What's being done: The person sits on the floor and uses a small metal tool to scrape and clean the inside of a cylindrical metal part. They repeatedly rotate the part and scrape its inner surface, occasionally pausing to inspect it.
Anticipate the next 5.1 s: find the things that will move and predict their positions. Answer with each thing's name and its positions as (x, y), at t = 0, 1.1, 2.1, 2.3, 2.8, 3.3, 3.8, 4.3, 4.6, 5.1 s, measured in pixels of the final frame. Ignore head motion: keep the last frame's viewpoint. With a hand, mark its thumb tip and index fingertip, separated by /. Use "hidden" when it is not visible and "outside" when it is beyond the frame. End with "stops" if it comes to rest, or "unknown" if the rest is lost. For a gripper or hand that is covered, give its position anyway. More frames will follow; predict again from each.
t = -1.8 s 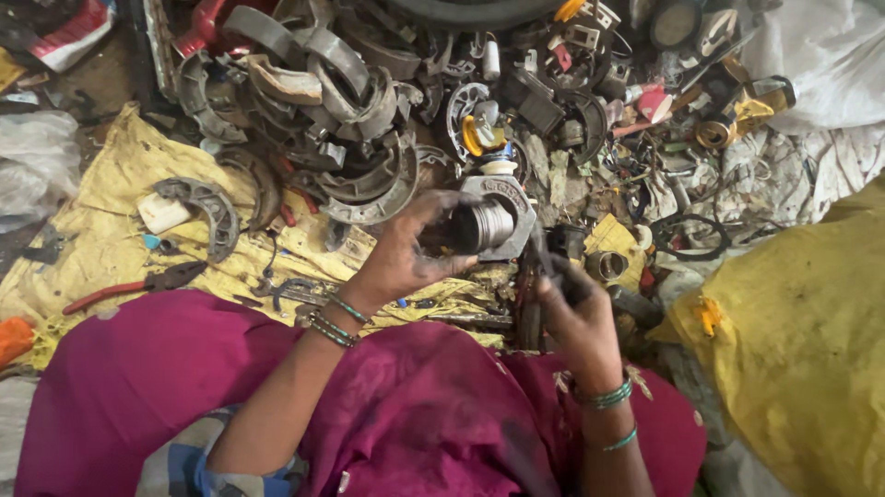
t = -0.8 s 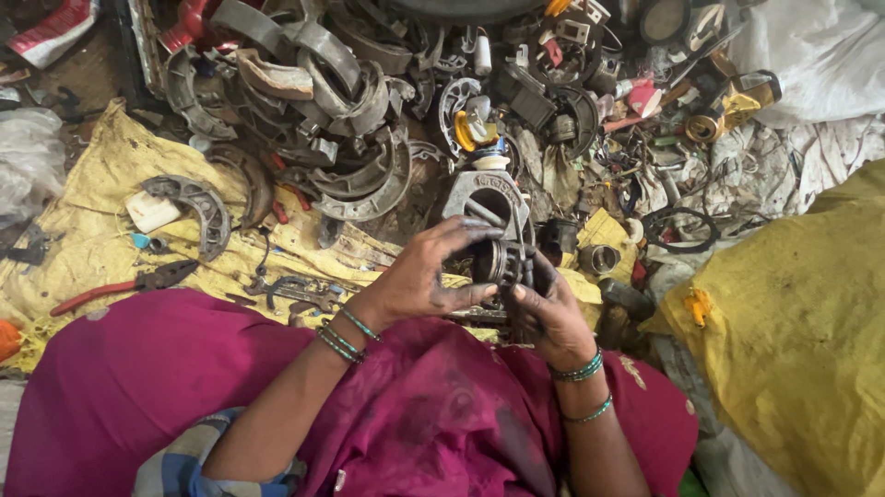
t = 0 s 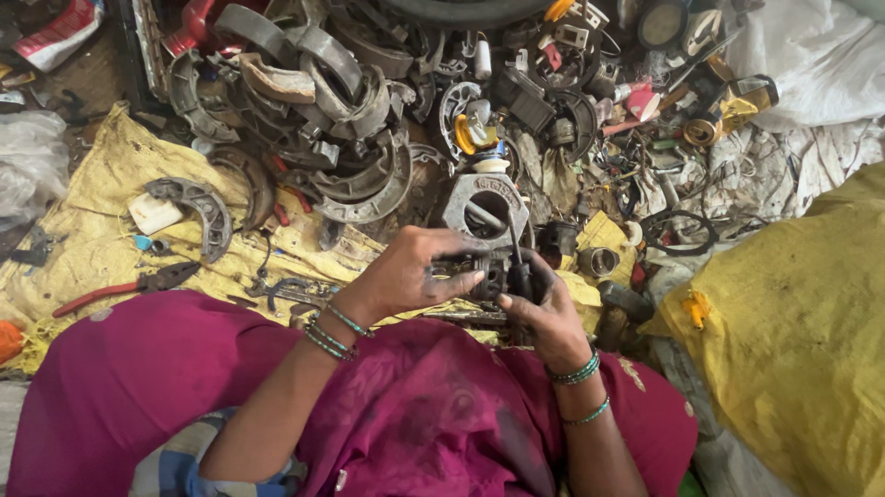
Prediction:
black-handled screwdriver: (519, 266) (507, 257) (492, 244) (499, 238) (500, 238) (501, 238) (532, 243) (537, 261) (515, 281) (515, 270)
left hand: (477, 280)/(485, 247) (484, 285)/(487, 263) (477, 253)/(466, 246) (475, 250)/(460, 247) (476, 250)/(469, 249) (493, 270)/(492, 256) (484, 287)/(489, 269) (469, 273)/(486, 262) (467, 262)/(473, 248) (455, 263)/(472, 245)
right hand: (504, 302)/(511, 252) (532, 296)/(502, 262) (523, 281)/(489, 274) (531, 265)/(498, 263) (534, 261)/(505, 259) (536, 249)/(500, 263) (535, 247)/(492, 279) (524, 249)/(489, 285) (522, 264)/(499, 270) (507, 274)/(502, 261)

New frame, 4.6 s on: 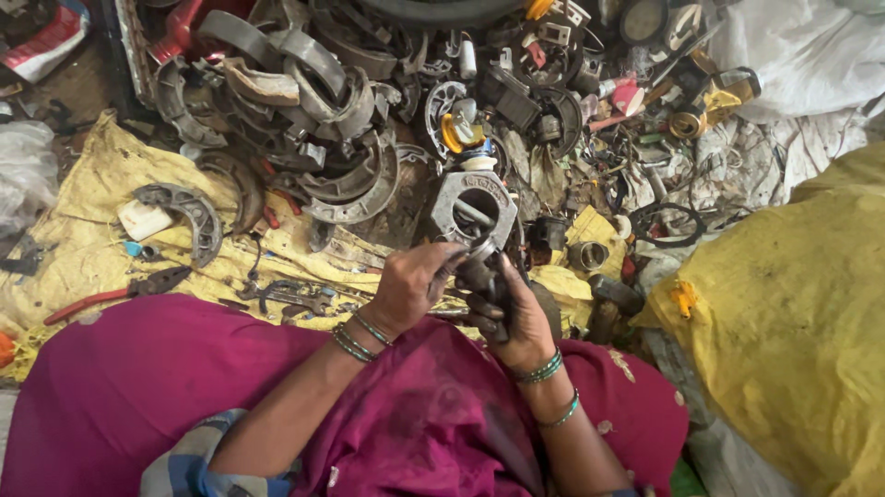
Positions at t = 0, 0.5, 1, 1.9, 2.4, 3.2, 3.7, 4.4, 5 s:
cylindrical metal piston: (477, 268) (477, 262) (477, 263) (444, 286) (551, 239) (494, 261) (490, 273) (488, 277) (466, 223)
black-handled screwdriver: (501, 276) (501, 265) (508, 259) (519, 260) (583, 240) (518, 247) stops
thin metal piston ring: (469, 254) (467, 251) (462, 252) (409, 227) (415, 50) hidden hidden hidden hidden
left hand: (453, 259)/(459, 244) (441, 260)/(457, 241) (449, 253)/(454, 242) (408, 206)/(395, 212) (445, 75)/(433, 56) (481, 295)/(495, 226) (478, 302)/(496, 244) (476, 304)/(493, 251) (463, 255)/(463, 204)
right hand: (507, 259)/(485, 266) (493, 269)/(488, 257) (491, 266)/(492, 247) (452, 304)/(454, 265) (533, 256)/(562, 221) (524, 261)/(504, 253) (525, 255)/(497, 259) (518, 256)/(489, 271) (520, 255)/(508, 242)

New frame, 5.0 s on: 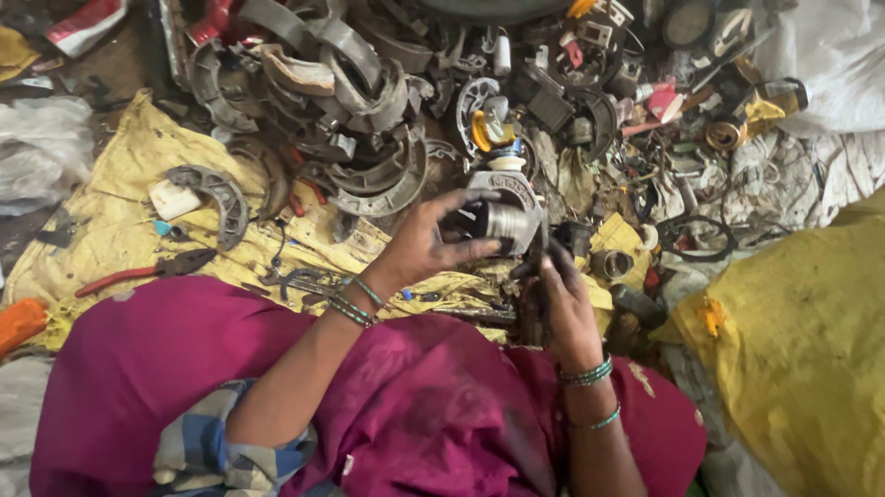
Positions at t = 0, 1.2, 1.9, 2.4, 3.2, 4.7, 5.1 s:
cylindrical metal piston: (498, 222) (485, 236) (460, 211) (462, 208) (462, 213) (468, 213) (488, 231)
black-handled screwdriver: (545, 253) (532, 273) (510, 278) (505, 278) (513, 283) (502, 285) (569, 250)
left hand: (493, 254)/(496, 203) (488, 266)/(486, 216) (476, 238)/(470, 200) (476, 238)/(465, 200) (475, 243)/(463, 200) (483, 263)/(458, 190) (493, 257)/(493, 214)
right hand: (550, 258)/(537, 244) (521, 281)/(526, 250) (505, 298)/(505, 267) (503, 296)/(505, 263) (517, 286)/(507, 259) (510, 294)/(502, 265) (566, 265)/(559, 249)

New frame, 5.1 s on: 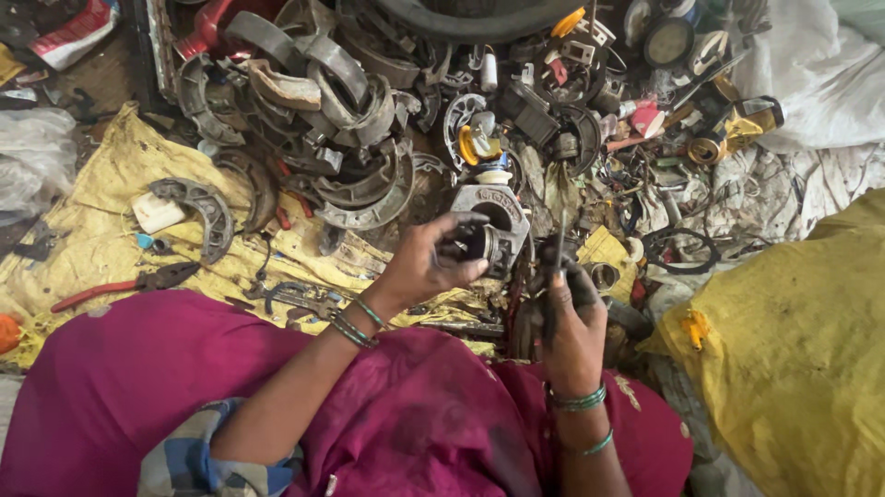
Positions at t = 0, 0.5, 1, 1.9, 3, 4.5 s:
cylindrical metal piston: (478, 244) (510, 266) (515, 279) (500, 280) (480, 245) (481, 247)
black-handled screwdriver: (557, 262) (539, 280) (539, 277) (533, 277) (516, 291) (518, 292)
left hand: (483, 270)/(483, 228) (502, 264)/(507, 247) (495, 309)/(499, 240) (506, 307)/(506, 250) (473, 275)/(487, 217) (475, 279)/(486, 221)
right hand: (554, 278)/(547, 261) (512, 297)/(525, 254) (512, 299)/(520, 261) (533, 276)/(522, 284) (515, 303)/(512, 279) (520, 305)/(521, 282)

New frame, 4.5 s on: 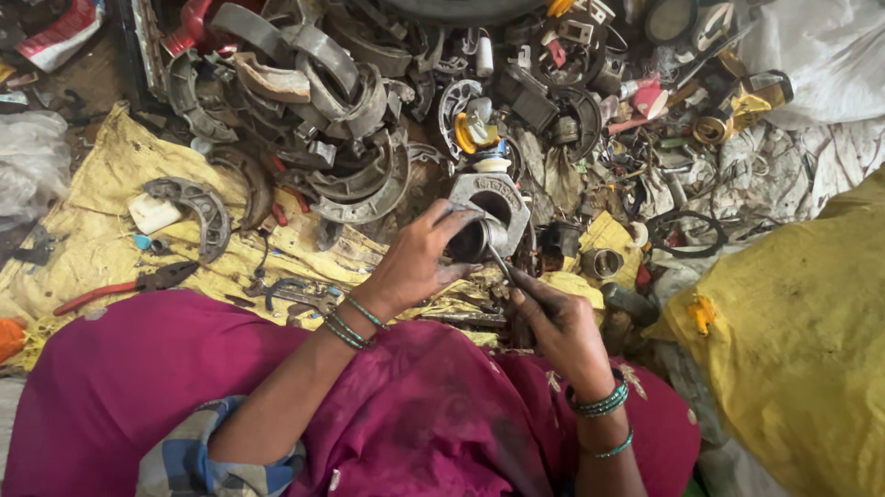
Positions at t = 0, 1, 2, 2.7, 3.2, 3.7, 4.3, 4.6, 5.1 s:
cylindrical metal piston: (474, 239) (494, 275) (513, 268) (513, 288) (507, 308) (509, 315) stops
black-handled screwdriver: (514, 283) (527, 271) (538, 272) (520, 267) (504, 276) (496, 263) (486, 273) (489, 265) (511, 278)
left hand: (469, 272)/(478, 212) (482, 301)/(500, 246) (499, 279)/(505, 242) (480, 289)/(505, 271) (484, 308)/(499, 292) (498, 333)/(509, 289) (492, 341)/(504, 308) (493, 341)/(503, 293) (490, 319)/(497, 286)
right hand: (516, 296)/(518, 273) (524, 277)/(525, 254) (507, 292)/(520, 250) (514, 311)/(508, 262) (526, 320)/(507, 281) (526, 330)/(511, 284) (523, 343)/(494, 301) (523, 337)/(495, 292) (521, 333)/(498, 285)

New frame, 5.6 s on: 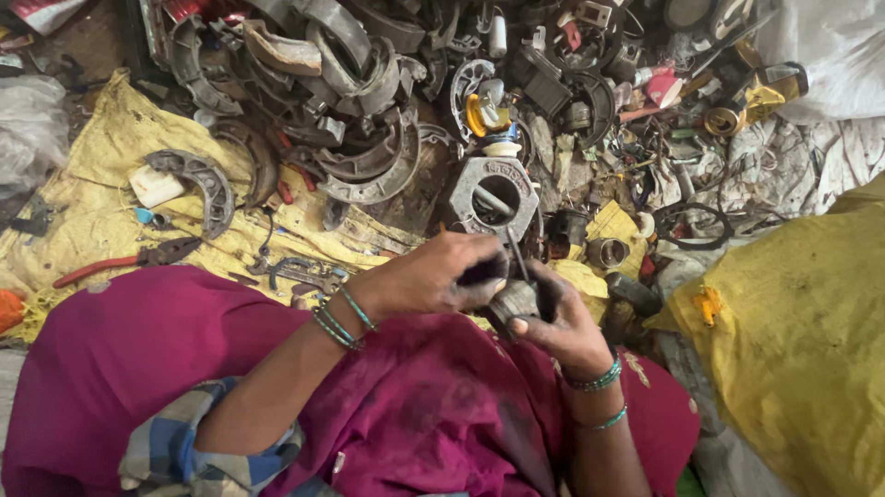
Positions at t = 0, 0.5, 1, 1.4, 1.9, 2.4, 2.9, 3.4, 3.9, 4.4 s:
cylindrical metal piston: (514, 304) (516, 297) (506, 286) (484, 284) (487, 279) (499, 273) (482, 285) (502, 261) (503, 263) (542, 233)
black-handled screwdriver: (523, 268) (530, 266) (533, 269) (513, 271) (515, 274) (529, 258) (500, 269) (531, 255) (529, 246) (580, 238)
left hand: (503, 294)/(492, 268) (504, 280)/(497, 264) (501, 263)/(491, 244) (491, 249)/(480, 232) (480, 247)/(480, 224) (481, 257)/(491, 240) (480, 226)/(469, 218) (479, 254)/(483, 237) (478, 259)/(487, 239) (506, 254)/(501, 230)
right hand: (515, 323)/(510, 265) (521, 320)/(519, 262) (501, 317)/(512, 253) (470, 314)/(499, 256) (468, 305)/(506, 245) (489, 289)/(504, 253) (461, 300)/(504, 250) (537, 264)/(507, 253) (505, 271)/(511, 237) (540, 248)/(556, 223)

